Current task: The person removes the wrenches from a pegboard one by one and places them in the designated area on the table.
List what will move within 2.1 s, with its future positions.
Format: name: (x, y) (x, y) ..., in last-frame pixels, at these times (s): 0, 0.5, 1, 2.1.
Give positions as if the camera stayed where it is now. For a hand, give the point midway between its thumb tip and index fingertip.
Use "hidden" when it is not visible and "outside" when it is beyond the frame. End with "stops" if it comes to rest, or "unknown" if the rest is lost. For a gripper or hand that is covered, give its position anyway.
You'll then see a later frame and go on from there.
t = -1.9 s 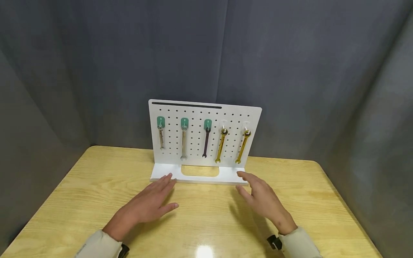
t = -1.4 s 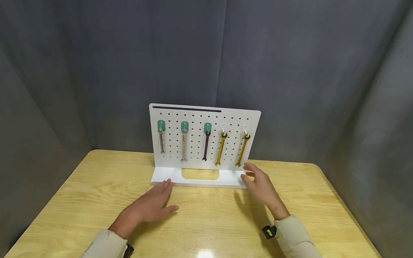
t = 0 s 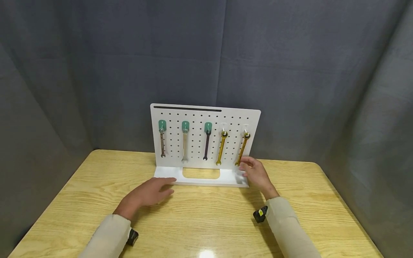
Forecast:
left hand: (177, 181) (170, 175) (147, 147) (165, 106)
right hand: (239, 159) (235, 167) (235, 169) (238, 171)

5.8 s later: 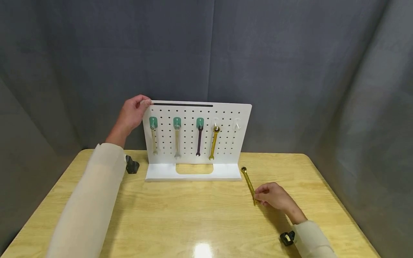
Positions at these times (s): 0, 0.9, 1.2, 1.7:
right hand: (253, 192) (236, 167) (225, 157) (215, 151)

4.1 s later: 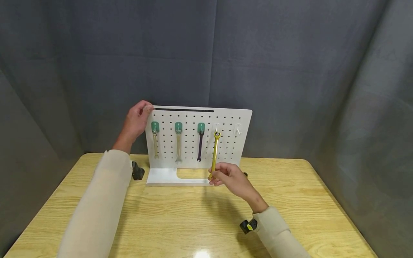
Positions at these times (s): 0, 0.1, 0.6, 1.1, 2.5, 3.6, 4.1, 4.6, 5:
gold combination wrench: (214, 155) (215, 155) (216, 155) (218, 153) (244, 163) (251, 178) (257, 183) stops
right hand: (212, 170) (212, 169) (214, 168) (215, 167) (241, 175) (254, 187) (258, 190) stops

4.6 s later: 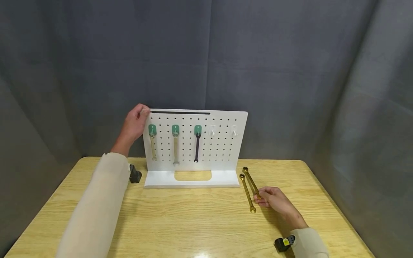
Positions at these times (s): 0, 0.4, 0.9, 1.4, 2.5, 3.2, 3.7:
right hand: (255, 189) (255, 188) (255, 190) (258, 191) (243, 177) (216, 170) (205, 158)

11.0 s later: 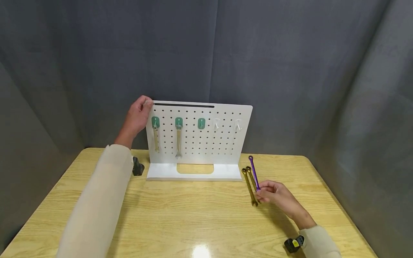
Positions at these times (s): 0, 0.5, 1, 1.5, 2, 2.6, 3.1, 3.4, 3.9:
purple combination wrench: (255, 174) (262, 179) (261, 184) stops
right hand: (255, 186) (263, 190) (263, 191) (263, 191) (265, 190) (265, 190) (265, 191) (263, 191) (247, 181)

